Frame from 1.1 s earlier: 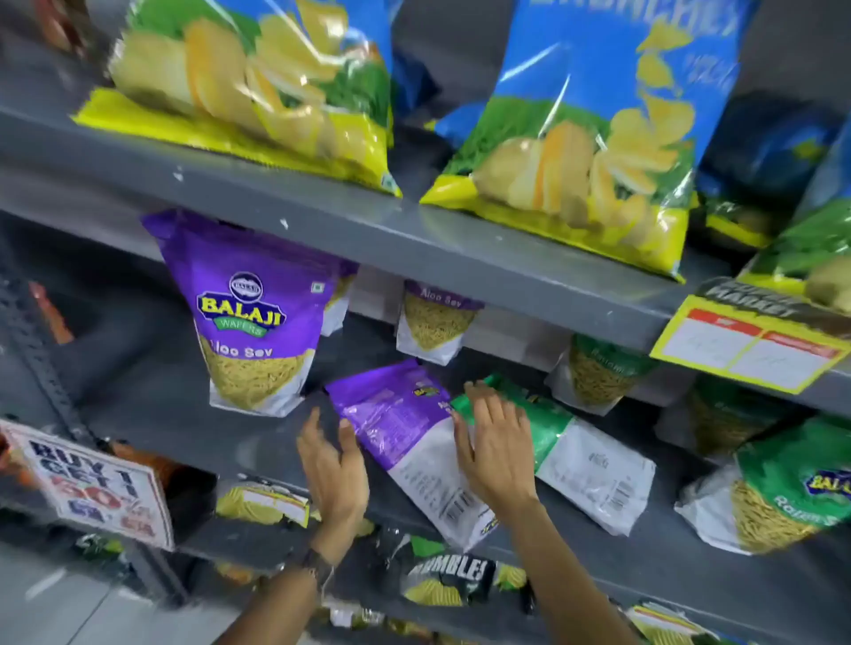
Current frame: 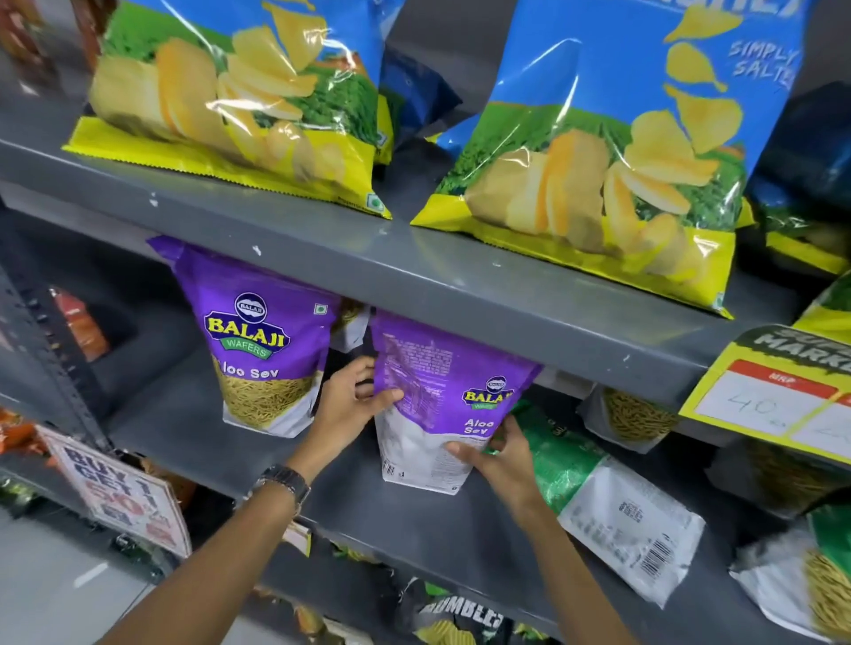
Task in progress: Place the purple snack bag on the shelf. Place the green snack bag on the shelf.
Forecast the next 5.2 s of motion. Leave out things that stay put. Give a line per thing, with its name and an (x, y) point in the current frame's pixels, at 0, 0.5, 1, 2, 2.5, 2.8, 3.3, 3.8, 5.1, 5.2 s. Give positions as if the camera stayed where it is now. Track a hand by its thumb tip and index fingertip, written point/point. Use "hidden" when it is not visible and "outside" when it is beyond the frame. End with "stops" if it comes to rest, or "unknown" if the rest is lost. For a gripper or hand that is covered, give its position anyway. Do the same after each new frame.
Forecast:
green Balaji Ratlami Sev bag: (598, 499) (598, 499) (598, 499) (598, 499) (598, 499) (613, 503) (703, 507) (744, 527) (710, 504) (709, 504)
left hand: (402, 396)/(393, 364) (443, 495)/(413, 447) (466, 490)/(407, 409) (404, 448)/(376, 400) (557, 532)/(529, 500) (589, 506)/(556, 491) (659, 496)/(620, 451) (720, 612)/(671, 545) (651, 520)/(608, 457) (641, 517)/(610, 458)
right hand: (445, 451)/(475, 416) (469, 420)/(485, 387) (440, 465)/(450, 424) (442, 430)/(478, 400) (626, 467)/(646, 458) (624, 502)/(617, 489) (662, 549)/(679, 497) (727, 512)/(730, 466) (698, 540)/(729, 510) (692, 539)/(730, 510)

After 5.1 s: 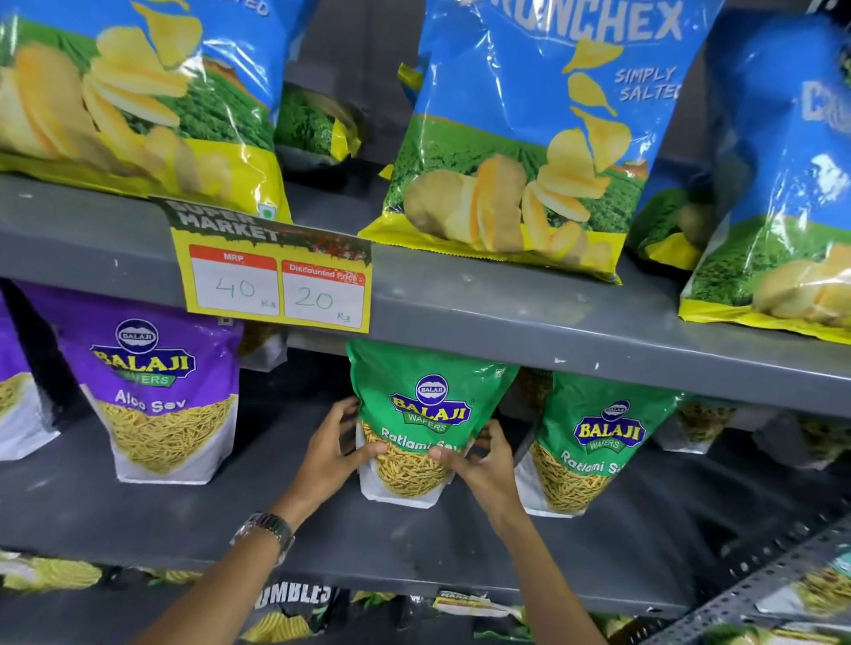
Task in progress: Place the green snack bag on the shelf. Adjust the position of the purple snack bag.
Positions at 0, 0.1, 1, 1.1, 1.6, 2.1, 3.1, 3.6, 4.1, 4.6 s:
purple Balaji Aloo Sev bag: (153, 386) (153, 386) (153, 386) (153, 386) (153, 386) (153, 386) (153, 386) (153, 386) (165, 378) (152, 414)
green Balaji Ratlami Sev bag: (423, 419) (423, 419) (422, 420) (422, 420) (422, 420) (422, 420) (441, 469) (458, 478) stops
green Balaji Ratlami Sev bag: (594, 443) (594, 443) (596, 456) (603, 464) (623, 491) (635, 500) stops
left hand: (391, 448)/(366, 402) (386, 448)/(361, 401) (562, 451)/(552, 441) (565, 464)/(552, 449) (585, 506)/(567, 481) (360, 442)/(344, 417) (373, 499)/(370, 480) (233, 458)/(226, 447) (81, 384)/(133, 396) (68, 424)/(98, 437)
right hand: (427, 454)/(461, 424) (427, 456)/(462, 424) (634, 455)/(622, 462) (642, 468)/(630, 476) (674, 503)/(657, 512) (466, 451)/(481, 435) (493, 500)/(477, 511) (313, 536)/(322, 518) (221, 394)/(206, 402) (205, 440)/(190, 463)

